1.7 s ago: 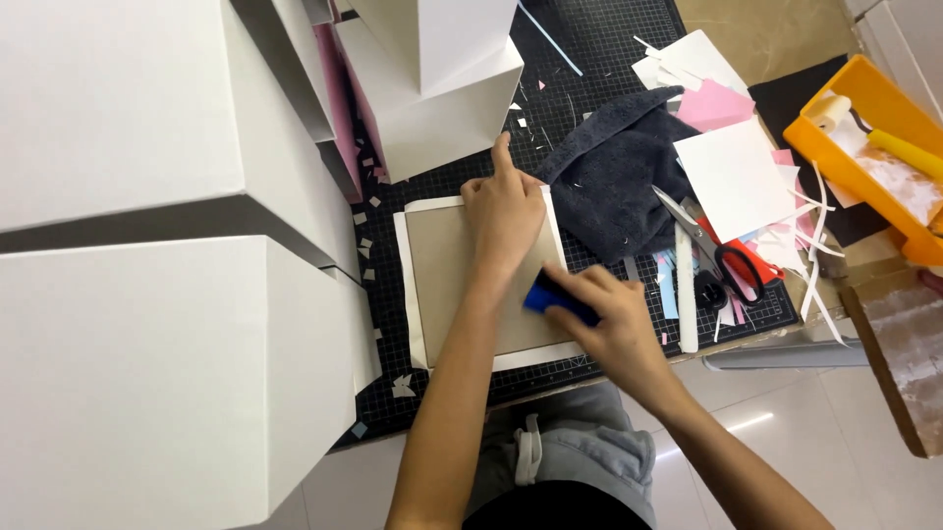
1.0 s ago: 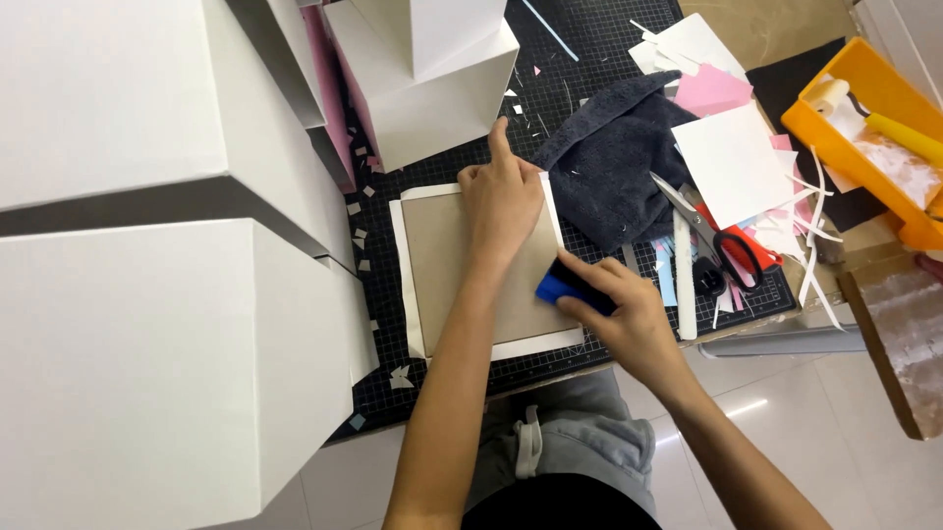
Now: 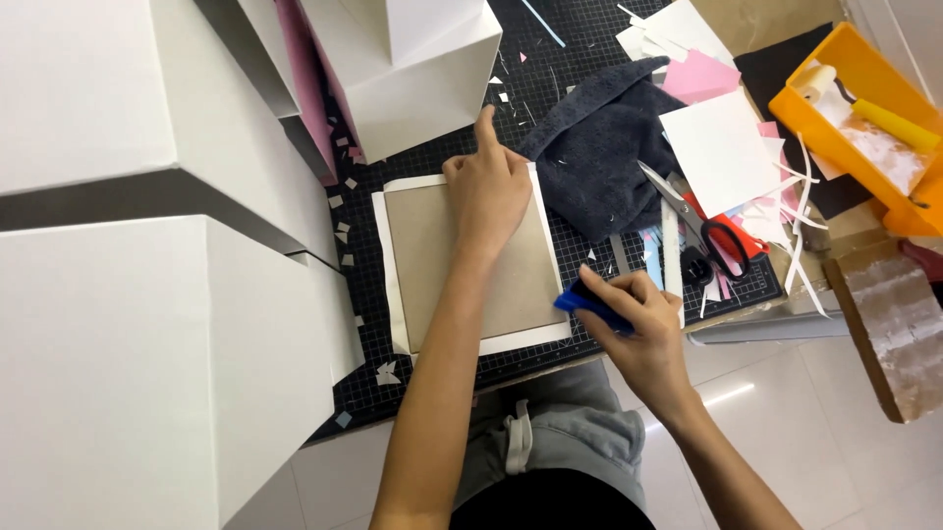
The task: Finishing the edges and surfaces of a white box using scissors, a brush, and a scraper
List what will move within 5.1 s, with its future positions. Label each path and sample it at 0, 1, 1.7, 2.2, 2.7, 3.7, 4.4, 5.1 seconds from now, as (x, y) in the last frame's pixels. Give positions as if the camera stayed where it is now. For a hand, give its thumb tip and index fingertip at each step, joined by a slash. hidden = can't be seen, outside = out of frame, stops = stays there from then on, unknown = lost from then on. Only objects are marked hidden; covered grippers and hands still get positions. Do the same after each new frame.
blue scraper with black felt edge: (594, 305) (555, 177) (617, 245) (590, 272) (576, 253) (553, 120) (545, 178) (548, 242)
left hand: (510, 170)/(490, 114) (521, 132)/(503, 99) (525, 130)/(504, 96) (526, 128)/(506, 96) (527, 127)/(502, 97) (525, 130)/(498, 98) (514, 123)/(504, 102) (523, 127)/(505, 108)
right hand: (579, 314)/(582, 269) (544, 173)/(530, 163) (611, 239)/(611, 223) (576, 280)/(590, 240) (561, 264)/(580, 219) (533, 140)/(561, 99) (546, 199)/(534, 157) (553, 244)/(550, 204)

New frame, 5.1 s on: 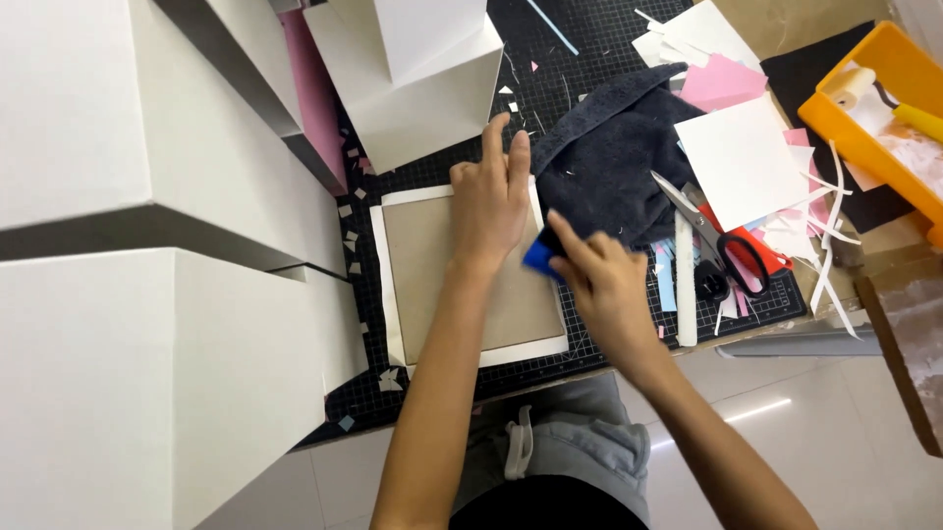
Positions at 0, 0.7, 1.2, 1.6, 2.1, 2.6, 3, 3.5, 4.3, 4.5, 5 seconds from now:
shallow white box with brown cardboard interior: (469, 275) (469, 275) (471, 275) (469, 273) (515, 265) (511, 318) (516, 299) (507, 300) stops
blue scraper with black felt edge: (551, 256) (565, 293) (557, 204) (665, 164) (599, 175) (645, 287) (589, 239) (592, 366) (522, 201) (564, 195) (561, 259)
left hand: (525, 141)/(510, 121) (525, 140)/(511, 120) (533, 144)/(515, 118) (519, 178)/(504, 157) (424, 225)/(413, 223) (465, 401)/(454, 425) (559, 248)/(543, 202) (536, 250)/(525, 206) (515, 254)/(495, 205) (507, 256)/(484, 202) (502, 254)/(468, 197)
right hand: (556, 258)/(555, 217) (564, 307)/(560, 268) (554, 205)/(544, 186) (655, 165)/(684, 133) (613, 180)/(611, 175) (655, 276)/(669, 242) (585, 230)/(593, 192) (592, 370)/(574, 334) (527, 220)/(528, 172) (554, 216)/(558, 171) (551, 278)/(552, 233)

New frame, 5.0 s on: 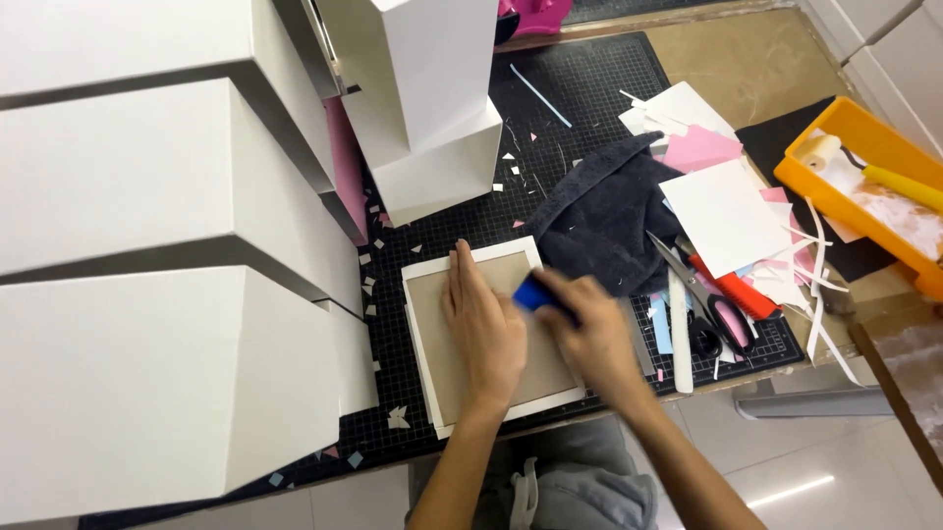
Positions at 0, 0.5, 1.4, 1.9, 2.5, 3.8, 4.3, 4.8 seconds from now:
blue scraper with black felt edge: (545, 299) (555, 355) (572, 277) (555, 264) (545, 245) (584, 370) (602, 393) (626, 389)
left hand: (491, 293)/(461, 244) (494, 290)/(462, 241) (509, 201)/(501, 197) (513, 201)/(506, 193) (514, 201)/(512, 193) stops
right hand: (536, 316)/(536, 276) (555, 364)/(557, 317) (568, 289)/(559, 258) (555, 277)/(543, 246) (540, 239)/(529, 237) (590, 378)/(578, 360) (605, 397)/(594, 397) (618, 393)/(604, 402)

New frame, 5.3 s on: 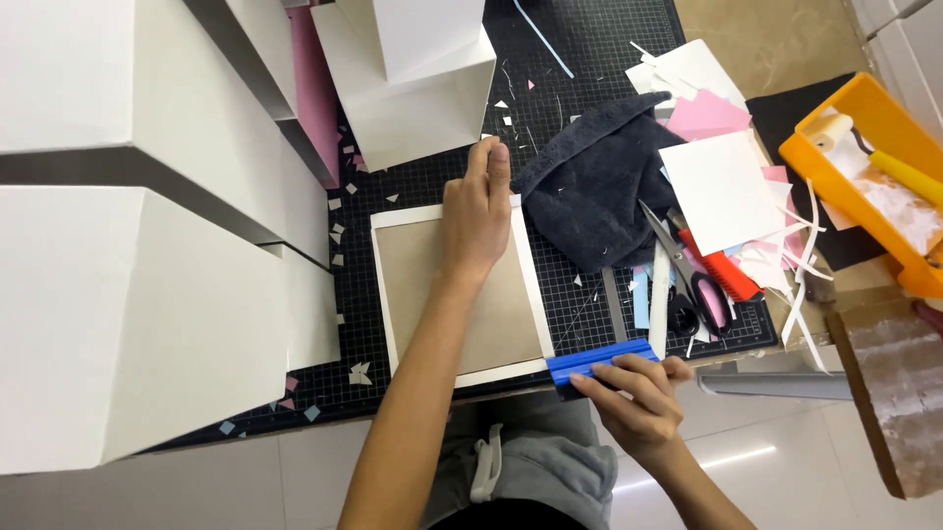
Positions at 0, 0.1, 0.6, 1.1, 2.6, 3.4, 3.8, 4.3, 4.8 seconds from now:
shallow white box with brown cardboard interior: (460, 293) (459, 290) (461, 294) (465, 290) (466, 292) (484, 286) (484, 286) (481, 285) (473, 291)
blue scraper with black felt edge: (600, 367) (598, 362) (595, 366) (554, 364) (536, 209) (591, 297) (580, 302) (572, 277) (552, 169)
left hand: (503, 153)/(507, 145) (503, 152)/(507, 143) (507, 155)/(508, 143) (513, 155)/(510, 143) (512, 153)/(512, 143) (519, 150)/(524, 149) (517, 149)/(523, 147) (523, 150)/(525, 150) (529, 156)/(519, 145)
right hand: (593, 372)/(576, 378) (592, 371)/(574, 377) (592, 365)/(569, 369) (568, 354)/(543, 360) (534, 207)/(511, 206) (574, 314)/(589, 266) (571, 316)/(591, 264) (557, 297)/(583, 253) (531, 189)/(566, 144)

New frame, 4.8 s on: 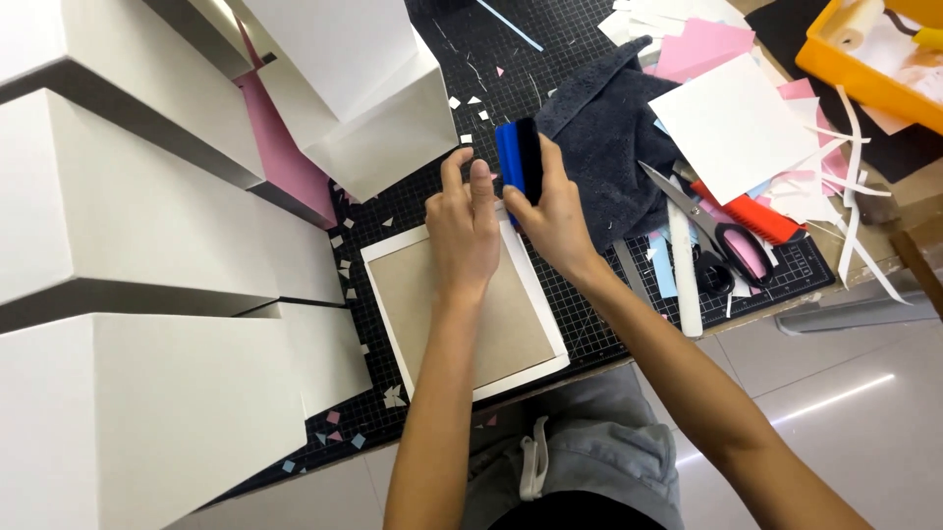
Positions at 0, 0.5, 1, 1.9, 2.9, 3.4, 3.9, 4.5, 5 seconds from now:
shallow white box with brown cardboard interior: (463, 309) (466, 306) (467, 311) (450, 314) (438, 293) (431, 295) (418, 299) (442, 286) (471, 318)
blue scraper with black felt edge: (519, 165) (543, 176) (530, 223) (550, 255) stops
black-handled scissors: (707, 224) (707, 224) (707, 224) (703, 252) (611, 366) (554, 297) (433, 314) (513, 173) (675, 242)
left hand: (480, 165)/(478, 150) (466, 167)/(471, 152) (467, 162)/(466, 149) (516, 369)/(522, 363) (517, 352)/(501, 353) (501, 362)/(501, 350) (484, 363)/(484, 356) (477, 261)/(492, 225) (394, 292)/(393, 294)
right hand: (505, 189)/(529, 133) (540, 179)/(536, 156) (529, 209)/(512, 186) (693, 310)/(724, 267) (631, 407)/(626, 369) (592, 351)/(558, 296) (483, 273)/(420, 306) (585, 227)/(519, 166) (673, 304)/(681, 239)

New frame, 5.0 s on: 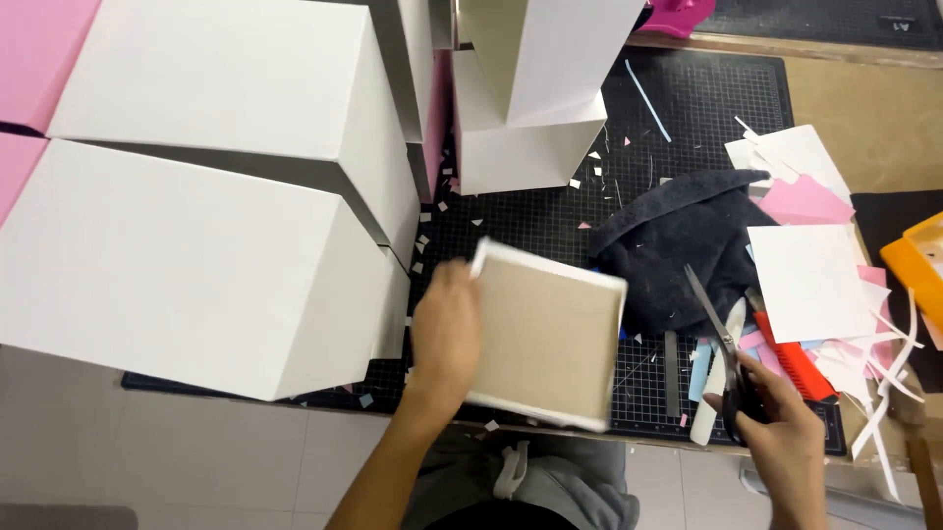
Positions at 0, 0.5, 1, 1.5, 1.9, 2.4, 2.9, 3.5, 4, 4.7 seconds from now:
shallow white box with brown cardboard interior: (539, 334) (528, 320) (532, 313) (529, 313) (523, 317) (522, 315) (539, 320) (546, 304) (527, 303) (562, 313)
black-handled scissors: (729, 350) (671, 392) (641, 430) (635, 422) (547, 346) (509, 336) (709, 307) (705, 332) stops
small glue brush: hidden hidden hidden hidden hidden hidden hidden outside outside (925, 392)
left hand: (475, 281)/(471, 283) (534, 424)/(535, 447) (578, 383)/(569, 369) (576, 382)/(567, 372) (564, 405)/(582, 388) (570, 396)/(581, 387) (530, 398)/(548, 392) (608, 352)/(626, 338) (601, 349)/(604, 334) (533, 388)/(522, 407)
right hand: (709, 403)/(738, 351) (645, 457)/(678, 388) (665, 479)/(657, 440) (644, 476)/(645, 434) (623, 378)/(561, 339) (568, 321)/(512, 325) (766, 362)/(719, 312) outside outside outside/(940, 391)

